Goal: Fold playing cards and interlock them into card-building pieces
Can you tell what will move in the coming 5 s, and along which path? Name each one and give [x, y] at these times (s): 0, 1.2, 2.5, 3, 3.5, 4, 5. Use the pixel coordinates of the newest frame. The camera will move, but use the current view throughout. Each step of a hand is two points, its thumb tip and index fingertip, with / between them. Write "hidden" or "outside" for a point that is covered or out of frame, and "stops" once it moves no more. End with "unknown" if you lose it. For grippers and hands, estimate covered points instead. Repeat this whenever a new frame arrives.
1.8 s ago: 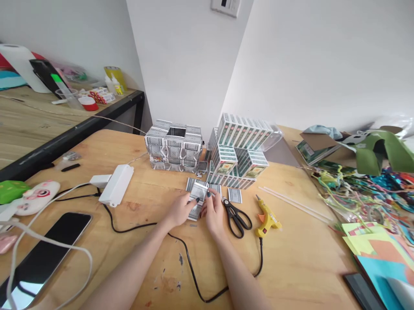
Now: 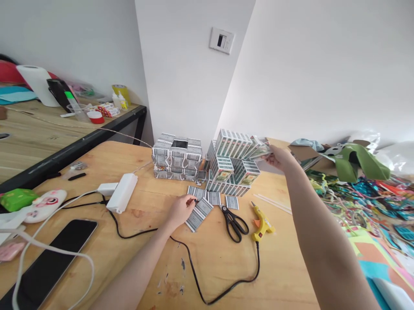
green playing-card box: hidden [203, 207] [210, 213] stops
left hand: [195, 202]/[198, 201] [197, 205]/[201, 195] [203, 205]/[207, 200] [202, 205]/[207, 199] [201, 205]/[206, 200] [202, 205]/[207, 199] [200, 204]/[198, 209]

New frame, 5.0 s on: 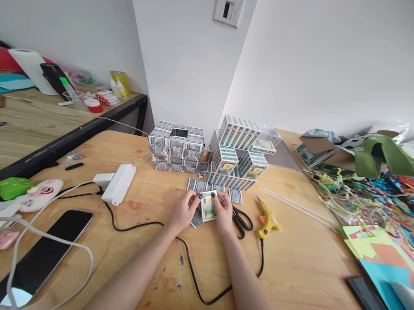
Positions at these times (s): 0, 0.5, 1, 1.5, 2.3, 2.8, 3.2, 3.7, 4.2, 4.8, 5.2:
green playing-card box: [209, 206] [208, 206] [211, 206] [216, 205] [205, 201] [216, 193] [211, 197] [210, 198] [211, 196] [216, 198] [211, 197]
left hand: [200, 198]/[198, 203] [197, 198]/[197, 204] [196, 198]/[196, 202] [187, 188]/[186, 193] [183, 188]/[184, 192] [180, 187]/[182, 189] [190, 191]/[191, 186] [200, 201]/[199, 197] [197, 199]/[193, 205] [185, 191]/[183, 187] [192, 195]/[196, 188]
right hand: [214, 196]/[216, 194] [216, 198]/[216, 194] [217, 196]/[216, 196] [216, 200]/[214, 196] [210, 201]/[218, 187] [219, 197]/[224, 193] [219, 197]/[219, 194] [217, 198]/[219, 193] [219, 197]/[220, 193] [222, 196]/[222, 192] [216, 201]/[219, 191]

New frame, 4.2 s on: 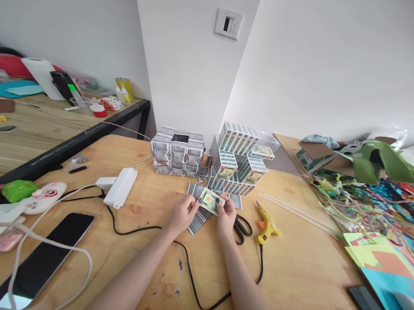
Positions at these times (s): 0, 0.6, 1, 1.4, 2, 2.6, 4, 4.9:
green playing-card box: [211, 201] [216, 203] [210, 202] [209, 205] [205, 209] [206, 200] [210, 202] [210, 203]
left hand: [197, 203]/[193, 209] [186, 195]/[183, 192] [192, 200]/[196, 192] [197, 204]/[201, 199] [196, 206]/[198, 196] unknown
right hand: [219, 202]/[220, 197] [222, 201]/[222, 197] [215, 206]/[218, 195] [214, 209]/[217, 196] [213, 203]/[207, 199] [215, 200]/[210, 205] [219, 198]/[214, 200] [220, 197]/[218, 189]

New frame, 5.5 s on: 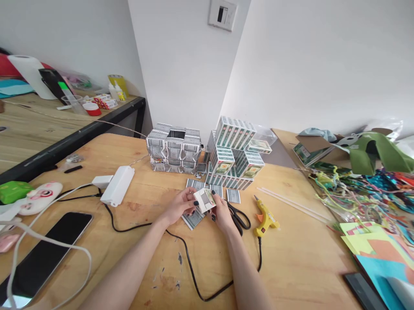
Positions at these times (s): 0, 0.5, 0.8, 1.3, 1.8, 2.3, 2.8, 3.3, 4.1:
right hand: [213, 193]/[210, 202] [215, 192]/[204, 190] [208, 199]/[203, 192] [206, 200]/[204, 199] [209, 199]/[206, 200] [210, 197]/[209, 202] [209, 196]/[211, 204] [211, 196]/[211, 204] [217, 194]/[208, 199]

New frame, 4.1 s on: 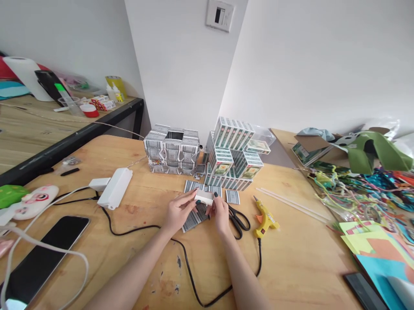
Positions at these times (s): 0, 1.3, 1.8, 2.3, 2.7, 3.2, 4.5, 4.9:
green playing-card box: [204, 198] [202, 190] [202, 195] [210, 197] [208, 199] [248, 187] [245, 192] [219, 184]
deck of playing cards: hidden hidden hidden [188, 210] [186, 209] [186, 196] [181, 197] [184, 199]
joker playing card: hidden hidden hidden hidden hidden [224, 197] [228, 194] [192, 189]
left hand: [196, 203]/[198, 193] [193, 197]/[193, 186] [195, 200]/[198, 194] [194, 199]/[199, 194] [196, 202]/[195, 194] [187, 196]/[190, 188] [184, 194]/[189, 187] [194, 198]/[190, 187]
right hand: [216, 196]/[207, 201] [200, 208]/[194, 202] [207, 209]/[213, 185] [215, 208]/[217, 187] [211, 212]/[214, 189] [256, 195]/[249, 184] [252, 191]/[240, 181] [224, 197]/[234, 181]

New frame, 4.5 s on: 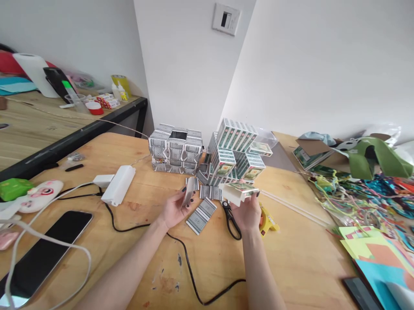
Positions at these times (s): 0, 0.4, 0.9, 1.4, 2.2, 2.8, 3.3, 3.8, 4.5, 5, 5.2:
green playing-card box: [246, 192] [222, 184] [218, 168] [222, 202] [203, 209] [210, 208] [218, 218] [212, 199] [195, 209] [190, 223] [191, 226]
deck of playing cards: [189, 193] [192, 195] [190, 201] [196, 206] [196, 206] [196, 206] [196, 206] hidden hidden hidden hidden
interlocked card block with dark opening: [177, 144] [177, 144] [177, 144] [177, 144] [177, 144] [177, 144] [176, 147] [185, 209] [185, 220] [188, 225] [189, 228]
joker playing card: [230, 194] [194, 188] hidden hidden hidden hidden hidden hidden hidden hidden hidden
left hand: [186, 192]/[191, 186] [196, 197]/[192, 186] [195, 201]/[195, 192] [163, 212]/[170, 200] [187, 206]/[194, 211] [177, 168]/[184, 163] [180, 161]/[186, 152] [190, 232]/[202, 216] [170, 203]/[169, 186] [173, 207]/[176, 190] [175, 208]/[179, 191]
right hand: [254, 191]/[242, 182] [226, 196]/[237, 181] [220, 185]/[236, 171] [226, 217]/[232, 205] [207, 227]/[214, 205] [217, 222]/[219, 207] [225, 237]/[229, 216] [218, 216]/[228, 197] [206, 220]/[196, 198] [199, 219]/[193, 218] [200, 218]/[197, 225]

